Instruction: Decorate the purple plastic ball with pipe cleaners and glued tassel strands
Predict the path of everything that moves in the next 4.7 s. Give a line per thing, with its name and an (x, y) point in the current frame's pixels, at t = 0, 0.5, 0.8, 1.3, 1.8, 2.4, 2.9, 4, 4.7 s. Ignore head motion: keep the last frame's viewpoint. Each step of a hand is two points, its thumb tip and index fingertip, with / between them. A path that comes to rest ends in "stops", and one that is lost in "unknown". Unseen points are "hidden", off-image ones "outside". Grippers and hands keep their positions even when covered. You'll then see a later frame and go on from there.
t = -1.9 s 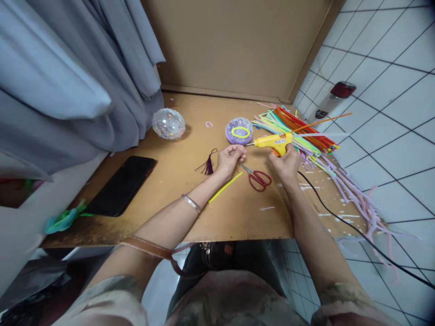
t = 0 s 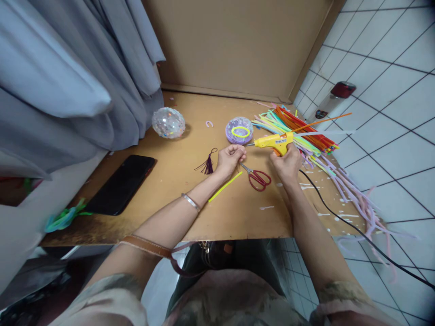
yellow hot glue gun: (275, 142) (281, 141) (278, 149) (276, 153) (282, 154) stops
left hand: (247, 148)/(244, 152) (248, 147)/(243, 151) (245, 145)/(240, 150) (245, 141)/(242, 145) (243, 140)/(241, 144) (238, 141)/(239, 142) (239, 141)/(238, 143) (237, 139)/(238, 141) (239, 147)/(236, 144)
right hand: (273, 152)/(277, 148) (274, 150)/(280, 149) (274, 156)/(281, 155) (272, 149)/(277, 144) (245, 125)/(246, 115) (240, 129)/(240, 117) stops

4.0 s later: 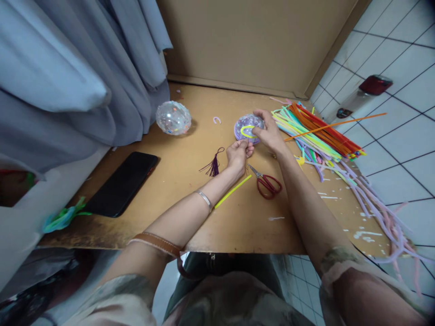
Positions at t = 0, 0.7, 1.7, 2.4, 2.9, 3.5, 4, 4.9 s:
left hand: (247, 139)/(249, 142) (248, 148)/(245, 144) (251, 152)/(251, 145) (250, 152)/(247, 144) (257, 165)/(266, 168) (233, 150)/(235, 147) (231, 147)/(234, 143) (232, 154)/(238, 157)
right hand: (252, 130)/(250, 115) (253, 130)/(252, 115) (253, 129)/(252, 114) (252, 129)/(251, 114) (254, 125)/(254, 112) (264, 132)/(257, 131) (251, 158)/(247, 159) (255, 166)/(255, 169)

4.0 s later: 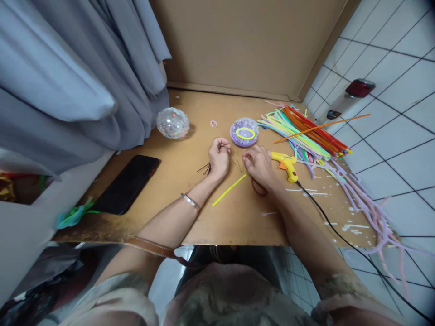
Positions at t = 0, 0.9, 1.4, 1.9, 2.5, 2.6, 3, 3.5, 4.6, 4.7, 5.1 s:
left hand: (227, 148)/(228, 144) (227, 155)/(233, 157) (229, 155)/(235, 158) (230, 157)/(236, 159) (232, 152)/(239, 151) (232, 151)/(239, 151) (231, 152)/(239, 150) (239, 150)/(244, 151) (246, 156)/(246, 160) (245, 155)/(246, 159) (250, 153)/(247, 159)
right hand: (245, 157)/(241, 159) (249, 166)/(250, 168) (248, 165)/(244, 168) (244, 164)/(244, 168) (248, 162)/(246, 166) (247, 165)/(245, 169) (245, 165)/(243, 171) (251, 155)/(249, 156) (253, 154)/(250, 154) stops

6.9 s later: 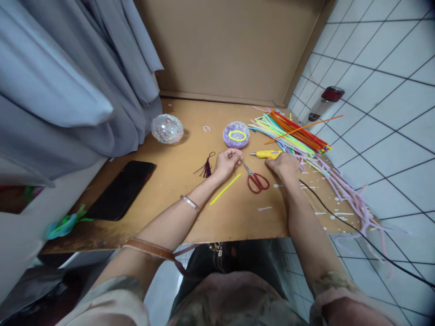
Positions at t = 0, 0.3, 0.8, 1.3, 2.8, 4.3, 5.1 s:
yellow hot glue gun: (271, 155) (273, 133) (267, 134) stops
left hand: (244, 153)/(240, 156) (242, 148)/(238, 152) (236, 142)/(232, 145) (234, 143)/(232, 146) (237, 144)/(234, 148) stops
right hand: (268, 159)/(277, 159) (270, 139)/(274, 139) (262, 142)/(266, 137) (260, 145)/(265, 138) (260, 145)/(266, 143) stops

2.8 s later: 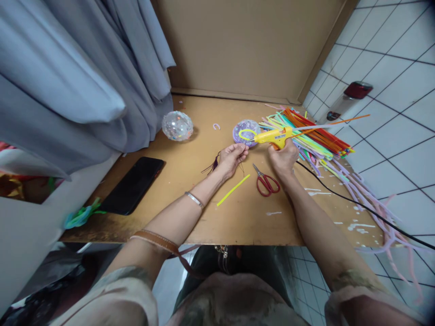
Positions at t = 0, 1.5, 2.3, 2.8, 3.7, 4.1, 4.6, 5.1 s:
yellow hot glue gun: (277, 137) (277, 137) (278, 137) (277, 137) (277, 137) (277, 137) (281, 136) (280, 148)
right hand: (272, 146)/(278, 143) (273, 147)/(277, 144) (274, 146)/(279, 142) (273, 147)/(278, 142) (273, 147)/(279, 142) (273, 147)/(279, 143) (276, 145)/(282, 140) (277, 155)/(286, 152)

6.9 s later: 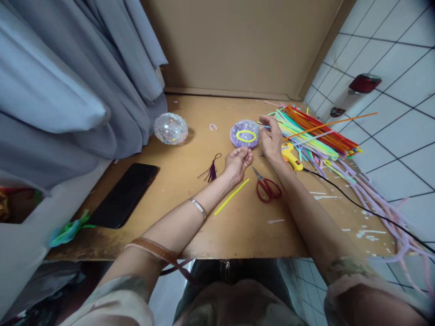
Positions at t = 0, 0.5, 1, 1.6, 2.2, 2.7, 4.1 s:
right hand: (259, 125)/(257, 119) (251, 129)/(252, 116) (249, 128)/(252, 117) (248, 129)/(251, 117) (238, 140)/(246, 115) (241, 140)/(246, 115) (242, 142)/(247, 118)

